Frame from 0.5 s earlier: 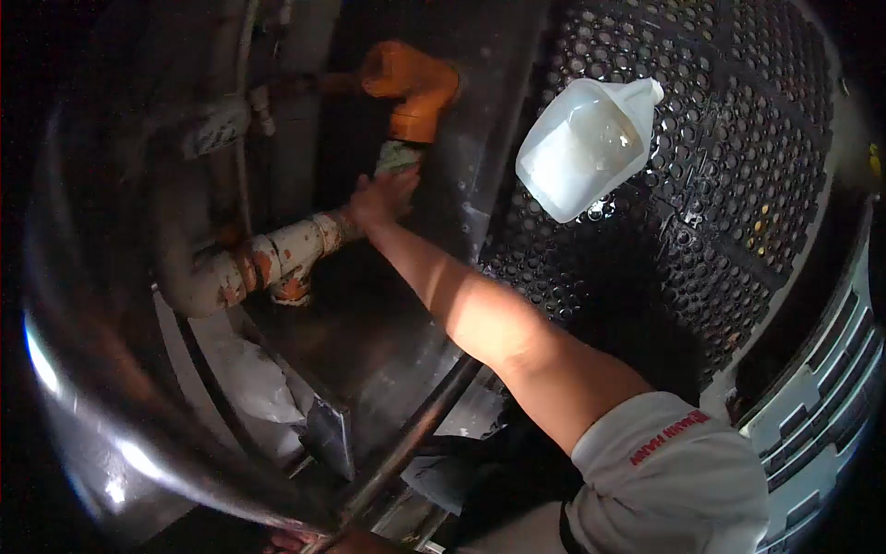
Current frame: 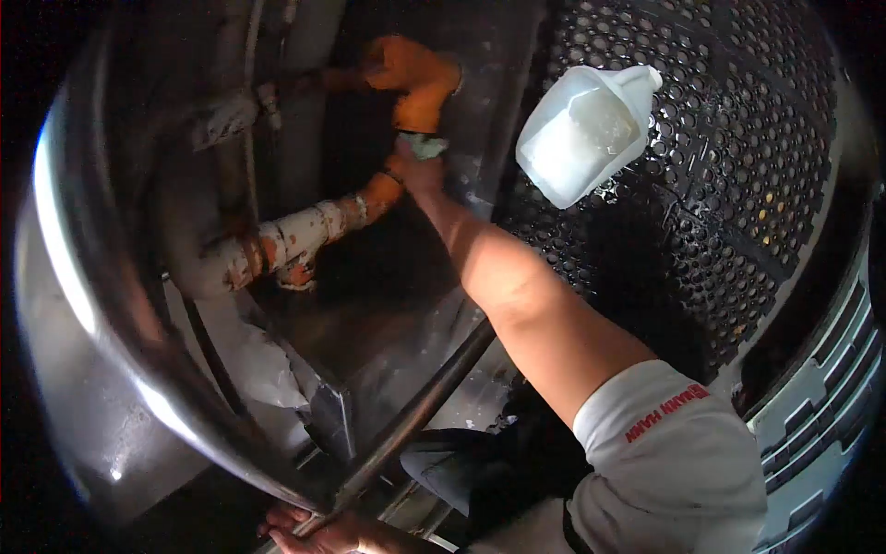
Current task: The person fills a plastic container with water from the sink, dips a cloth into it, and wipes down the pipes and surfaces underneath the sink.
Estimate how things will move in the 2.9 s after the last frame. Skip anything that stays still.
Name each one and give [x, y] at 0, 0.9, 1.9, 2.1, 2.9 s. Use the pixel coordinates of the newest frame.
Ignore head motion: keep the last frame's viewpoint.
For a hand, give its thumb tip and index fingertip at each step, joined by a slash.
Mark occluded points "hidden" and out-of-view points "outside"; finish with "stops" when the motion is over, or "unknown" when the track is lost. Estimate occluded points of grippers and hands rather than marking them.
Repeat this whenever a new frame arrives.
light green cleaning cloth: [424, 145] [426, 154] [267, 227] [285, 209] [607, 25]
left hand: [271, 533]/[293, 529] [278, 539]/[274, 522] [274, 534]/[256, 519] [275, 534]/[260, 519] [285, 526]/[267, 522]
right hand: [394, 148]/[408, 147] [408, 158]/[402, 163] [269, 250]/[271, 224] [213, 278]/[195, 264] outside

